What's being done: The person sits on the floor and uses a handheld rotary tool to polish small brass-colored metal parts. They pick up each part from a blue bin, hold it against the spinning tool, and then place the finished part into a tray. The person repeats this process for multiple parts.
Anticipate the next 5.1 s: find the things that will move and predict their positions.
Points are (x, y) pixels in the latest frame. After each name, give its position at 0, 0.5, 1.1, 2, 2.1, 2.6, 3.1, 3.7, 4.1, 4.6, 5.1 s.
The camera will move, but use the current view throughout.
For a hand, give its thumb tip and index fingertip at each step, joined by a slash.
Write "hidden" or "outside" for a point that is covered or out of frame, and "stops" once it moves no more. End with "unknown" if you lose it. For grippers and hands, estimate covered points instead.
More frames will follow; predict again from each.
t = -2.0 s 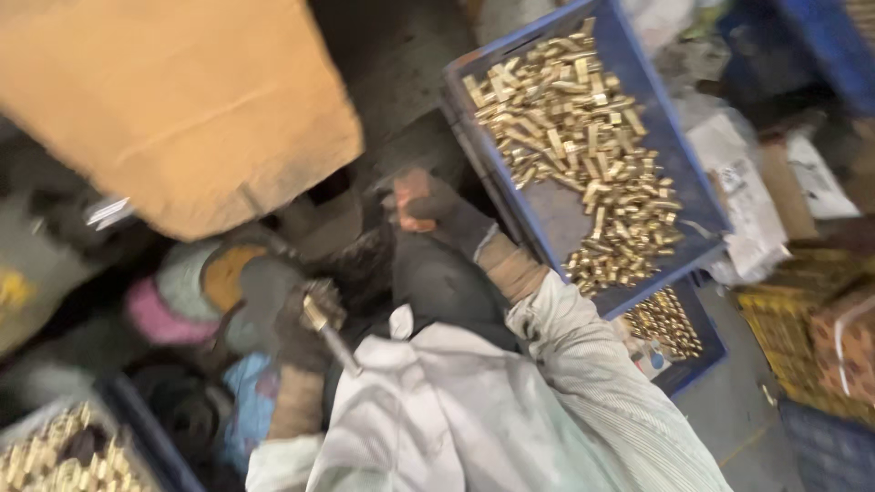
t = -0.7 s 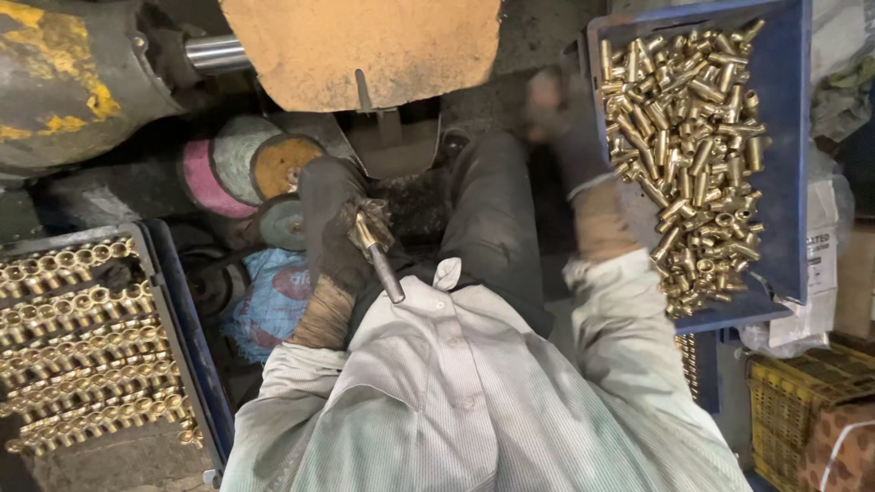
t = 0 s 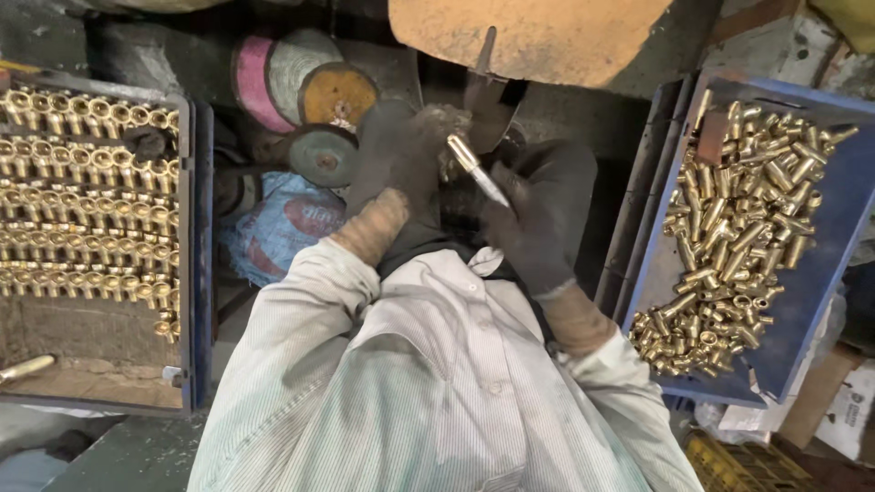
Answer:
steel holding rod: (492, 190) (499, 144) (496, 132) (498, 139) (504, 143) (505, 139) (493, 136) (480, 135) (479, 130) (478, 127) (479, 122)
brass tee fitting: (462, 152) (464, 127) (463, 123) (471, 136) (475, 138) (471, 135) (457, 127) (454, 134) (453, 132) (452, 131) (454, 125)
left hand: (445, 119)/(460, 119) (445, 95)/(458, 119) (448, 100)/(456, 103) (450, 101)/(455, 110) (456, 106)/(458, 111) (459, 112)/(456, 108) (436, 117)/(437, 96) (433, 112)/(433, 115) (436, 120)/(424, 101) (426, 115)/(414, 102) (431, 97)/(433, 98)
right hand: (491, 201)/(493, 167) (485, 148)/(500, 145) (482, 138)/(497, 128) (512, 140)/(511, 131) (524, 132)/(520, 129) (525, 125)/(511, 132) (502, 138)/(503, 123) (488, 133)/(490, 126) (490, 120)/(497, 120) (493, 116)/(495, 121) (484, 128)/(484, 109)

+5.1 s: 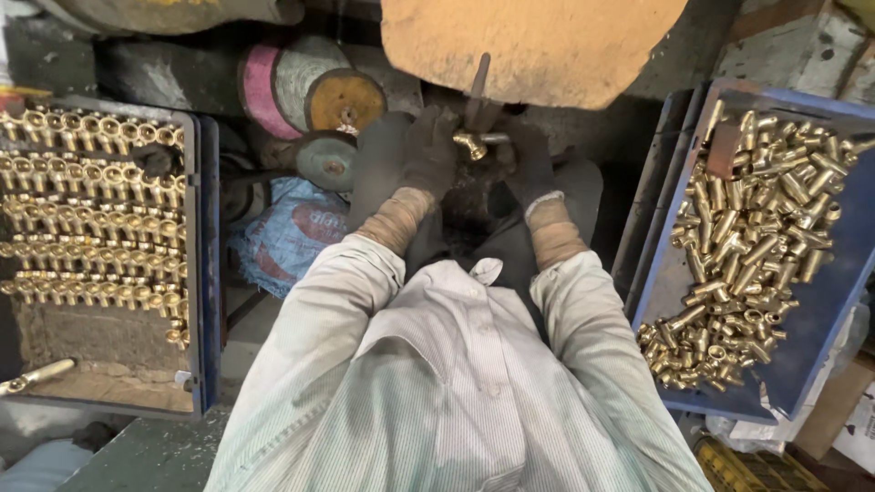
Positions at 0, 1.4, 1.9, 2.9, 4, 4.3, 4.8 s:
steel holding rod: (496, 138) (502, 152) (478, 289) (495, 317) (510, 141) (499, 139) (500, 143)
brass tee fitting: (470, 142) (477, 145) (475, 213) (516, 241) (470, 135) (465, 133) (470, 144)
dirty crumpled rag: hidden hidden (480, 174) (546, 190) hidden hidden hidden
left hand: (447, 116)/(449, 116) (457, 109)/(468, 130) (480, 164)/(499, 152) (526, 191)/(550, 171) (448, 124)/(452, 115) (450, 136)/(447, 111) (445, 125)/(447, 120)
right hand: (501, 145)/(502, 125) (518, 149)/(514, 154) (455, 313)/(488, 269) (453, 342)/(485, 305) (516, 144)/(510, 130) (514, 143)/(508, 136) (509, 140)/(509, 135)

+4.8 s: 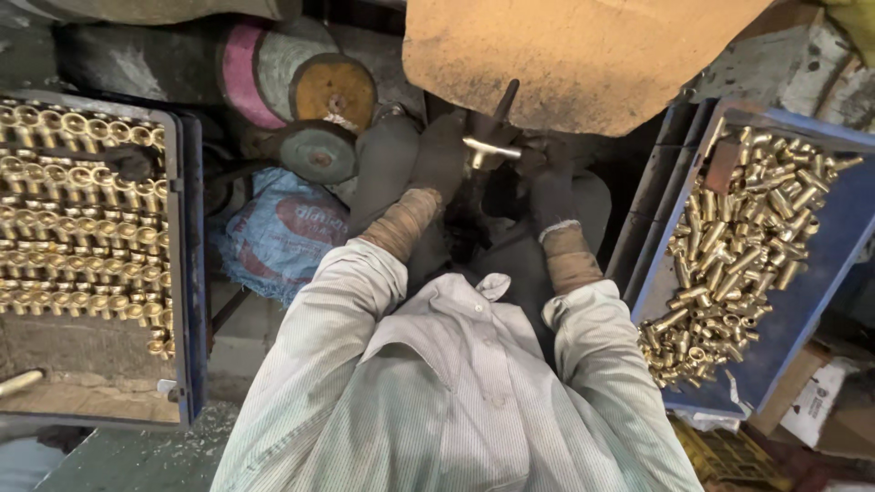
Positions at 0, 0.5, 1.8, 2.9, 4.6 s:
steel holding rod: (513, 153) (513, 150) (523, 173) (490, 313) (387, 309)
brass tee fitting: (481, 150) (482, 147) (491, 149) (511, 258) (106, 318)
left hand: (456, 129)/(458, 124) (456, 133)/(460, 117) (478, 110)/(489, 124) (540, 210)/(565, 198) (120, 319)/(117, 313)
right hand: (522, 152)/(523, 146) (532, 141)/(531, 150) (519, 177)/(537, 171) (460, 349)/(472, 324) (402, 321)/(394, 306)

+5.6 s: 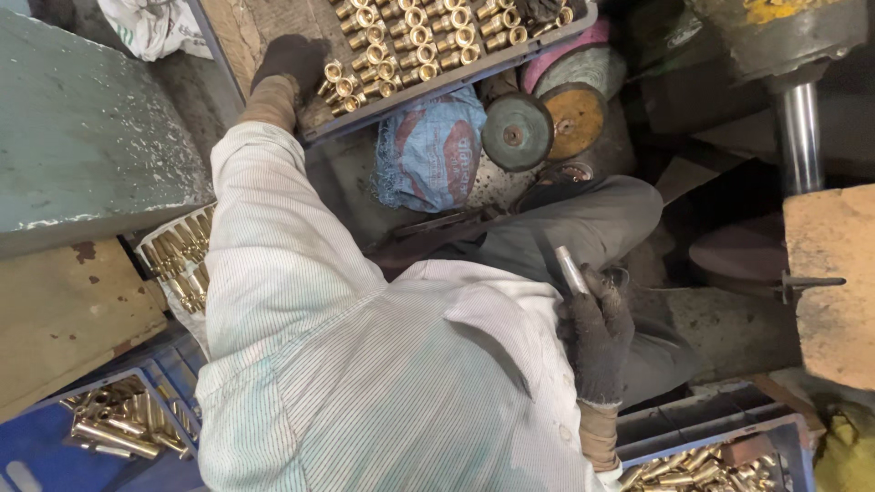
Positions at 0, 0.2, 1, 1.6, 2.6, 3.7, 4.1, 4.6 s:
steel holding rod: (571, 273) (570, 271) (671, 389) outside (592, 475) (757, 443) (670, 396) (718, 437)
brass tee fitting: hidden hidden hidden hidden hidden (713, 390) (690, 373) (689, 343)
dirty crumpled rag: hidden hidden hidden (681, 297) (678, 300) (688, 352) (718, 343) (670, 325)
left hand: (320, 52)/(320, 53) (328, 69)/(329, 66) (465, 45)/(455, 45) (671, 310)/(695, 301) (665, 311)/(686, 305) (680, 354)/(709, 350) (707, 358)/(704, 357) (700, 329)/(699, 333)
right hand: (579, 295)/(580, 273) (579, 293)/(579, 271) (655, 346)/(644, 329) outside (587, 476)/(593, 476) (728, 416)/(751, 418) (668, 391)/(676, 395) (712, 448)/(722, 428)

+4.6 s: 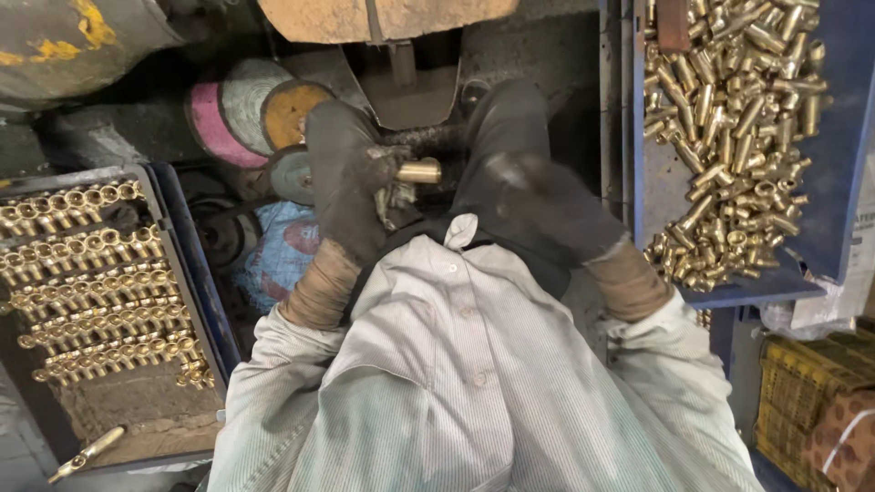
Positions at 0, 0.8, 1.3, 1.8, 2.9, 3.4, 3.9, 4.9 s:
steel holding rod: (509, 172) (531, 168) (446, 155) (450, 116) (467, 97) (444, 150) (470, 136) (451, 113)
brass tee fitting: (417, 172) (466, 173) (391, 158) (401, 124) (425, 107) (396, 149) (430, 140) (418, 119)
reddish-brown polishing compound block: (673, 25) (673, 25) (678, 19) (624, 77) (439, 128) (692, 11) (660, 20) (660, 20)
dirty crumpled rag: (392, 191) (443, 206) (376, 173) (370, 127) hidden (370, 157) (401, 150) hidden
left hand: (397, 166)/(412, 158) (432, 170)/(445, 159) (373, 157)/(389, 145) (381, 136)/(388, 115) (406, 115)/(408, 104) (378, 151)/(381, 131) (397, 147)/(406, 136) (385, 105)/(383, 96)
right hand: (515, 185)/(504, 162) (536, 159)/(513, 129) (641, 48)/(676, 21) (649, 60)/(620, 41) (445, 121)/(425, 109) (684, 18)/(710, 8) (496, 131)/(484, 117) (468, 104)/(467, 98)

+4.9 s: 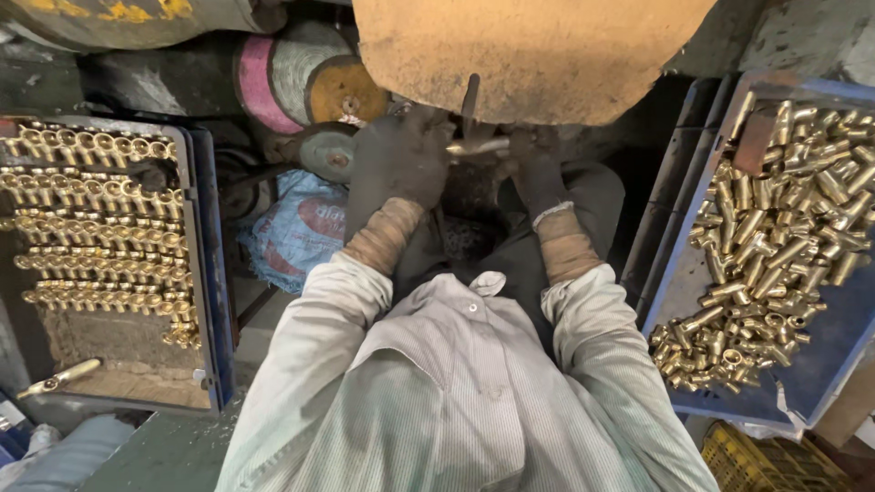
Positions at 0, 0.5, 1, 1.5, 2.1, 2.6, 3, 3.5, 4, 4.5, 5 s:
steel holding rod: (498, 144) (495, 151) (494, 145) (493, 145) (500, 137) (491, 142) (493, 138) (495, 140) (490, 255) (509, 234) (506, 155)
brass tee fitting: (466, 148) (461, 156) (462, 157) (457, 155) (445, 137) (457, 148) (458, 148) (464, 149) (461, 225) (475, 201) (489, 139)
dirty crumpled rag: hidden hidden hidden hidden (403, 112) hidden hidden hidden (437, 176) hidden hidden
left hand: (441, 134)/(441, 122) (438, 140)/(439, 127) (437, 136)/(438, 125) (438, 136)/(439, 131) (416, 120)/(419, 112) (435, 132)/(437, 114) (432, 121)/(433, 120) (443, 127)/(449, 119) (440, 190)/(451, 177) (400, 172)/(389, 157) (470, 99)/(472, 101)
right hand: (517, 140)/(518, 134) (516, 137)/(514, 128) (514, 136)/(507, 142) (499, 155)/(491, 147) (511, 145)/(511, 131) (511, 133)/(508, 126) (513, 123)/(512, 119) (499, 156)/(500, 132) (477, 274)/(469, 254) (492, 251)/(501, 204) (524, 167)/(520, 149)

